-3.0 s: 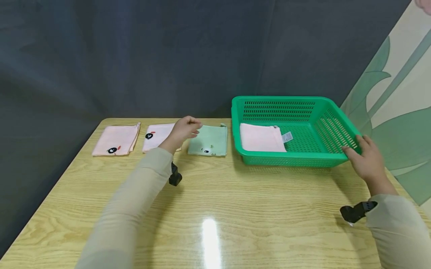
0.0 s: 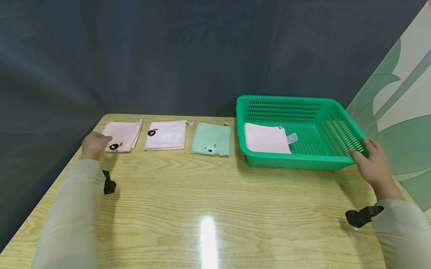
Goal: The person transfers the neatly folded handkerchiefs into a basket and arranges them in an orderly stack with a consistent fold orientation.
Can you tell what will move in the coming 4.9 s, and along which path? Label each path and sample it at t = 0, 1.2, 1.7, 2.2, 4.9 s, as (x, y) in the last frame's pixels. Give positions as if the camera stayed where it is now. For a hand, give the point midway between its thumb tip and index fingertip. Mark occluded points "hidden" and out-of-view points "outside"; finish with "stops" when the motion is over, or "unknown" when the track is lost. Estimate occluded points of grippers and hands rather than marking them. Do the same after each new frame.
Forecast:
pink folded handkerchief with black emblem: (121, 136) (120, 135) (122, 136) (124, 136) (122, 125)
left hand: (113, 138) (104, 148) unknown

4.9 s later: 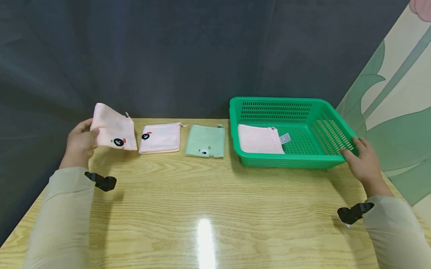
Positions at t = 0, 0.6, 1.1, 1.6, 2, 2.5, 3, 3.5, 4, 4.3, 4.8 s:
pink folded handkerchief with black emblem: (114, 129) (124, 123) (134, 120) (142, 118) (148, 116) (158, 115) (169, 118) (178, 119) (187, 117) (193, 116) (203, 116)
left hand: (102, 123) (112, 117) (124, 113) (131, 110) (137, 107) (148, 106) (160, 109) (168, 109) (177, 106) (185, 105) (194, 105)

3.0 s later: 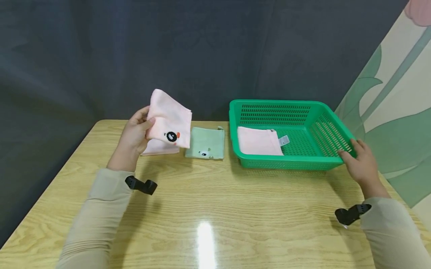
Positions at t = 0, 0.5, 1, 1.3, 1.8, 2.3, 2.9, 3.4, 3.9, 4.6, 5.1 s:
pink folded handkerchief with black emblem: (169, 120) (178, 121) (187, 119) (194, 118) (203, 118) (211, 117) (222, 115) (231, 114) (241, 118) (257, 123) (268, 126)
left hand: (161, 111) (169, 111) (178, 108) (185, 108) (195, 107) (203, 105) (215, 103) (224, 102) (234, 106) (251, 111) (263, 114)

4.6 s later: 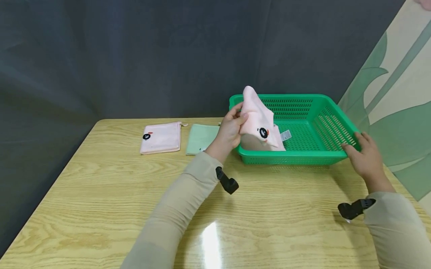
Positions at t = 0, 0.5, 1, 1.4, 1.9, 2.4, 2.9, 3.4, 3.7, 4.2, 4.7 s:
pink folded handkerchief with black emblem: (258, 119) (269, 121) (277, 124) (273, 128) (268, 132) (266, 135) (266, 135) (266, 137) (262, 137) stops
left hand: (251, 107) (263, 110) (274, 112) (272, 116) (266, 120) (258, 126) (258, 125) (259, 126) (260, 126) (258, 122) (249, 122)

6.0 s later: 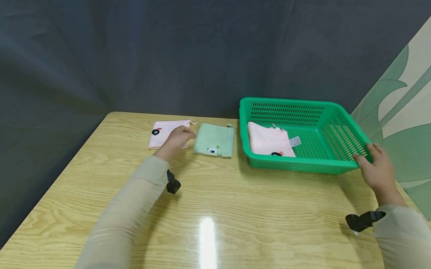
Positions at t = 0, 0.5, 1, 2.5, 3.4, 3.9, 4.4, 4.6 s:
pink folded handkerchief with black emblem: (166, 131) (166, 131) (166, 131) (172, 133) (175, 134) (176, 131) (178, 129) (177, 127)
left hand: (199, 134) (182, 134) (167, 139) (158, 136) (161, 132) (164, 127) (168, 122) (168, 119)

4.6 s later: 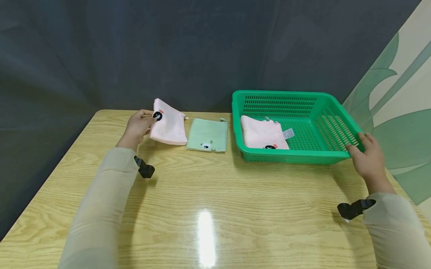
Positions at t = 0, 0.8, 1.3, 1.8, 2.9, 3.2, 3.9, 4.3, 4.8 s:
pink folded handkerchief with black emblem: (168, 124) (166, 118) (173, 112) (182, 108) (207, 103) (211, 101) (230, 98) (242, 99) (258, 106)
left hand: (160, 116) (157, 111) (164, 105) (173, 101) (195, 96) (201, 94) (222, 90) (235, 90) (251, 97)

